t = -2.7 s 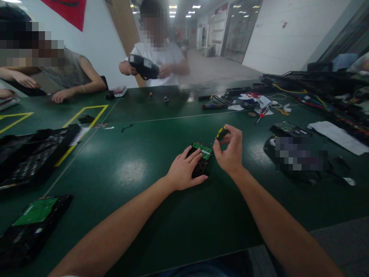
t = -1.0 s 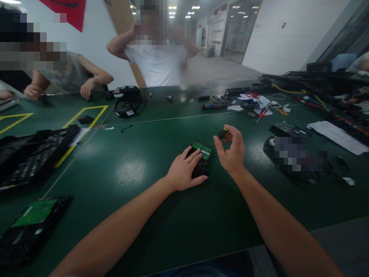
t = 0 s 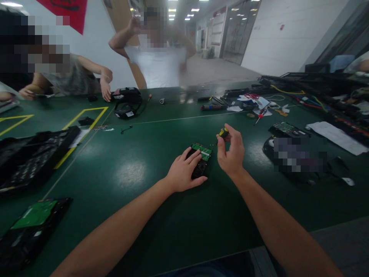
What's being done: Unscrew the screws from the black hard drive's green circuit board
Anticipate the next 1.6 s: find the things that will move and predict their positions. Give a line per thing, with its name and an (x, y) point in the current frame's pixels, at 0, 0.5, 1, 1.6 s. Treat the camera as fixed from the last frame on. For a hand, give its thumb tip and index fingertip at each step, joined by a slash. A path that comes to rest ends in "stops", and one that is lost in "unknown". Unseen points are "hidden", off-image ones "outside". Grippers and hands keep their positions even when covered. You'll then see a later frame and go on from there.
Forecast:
left hand: (207, 179)/(203, 155) (206, 179)/(202, 155) (208, 180)/(204, 156) (208, 171)/(204, 157)

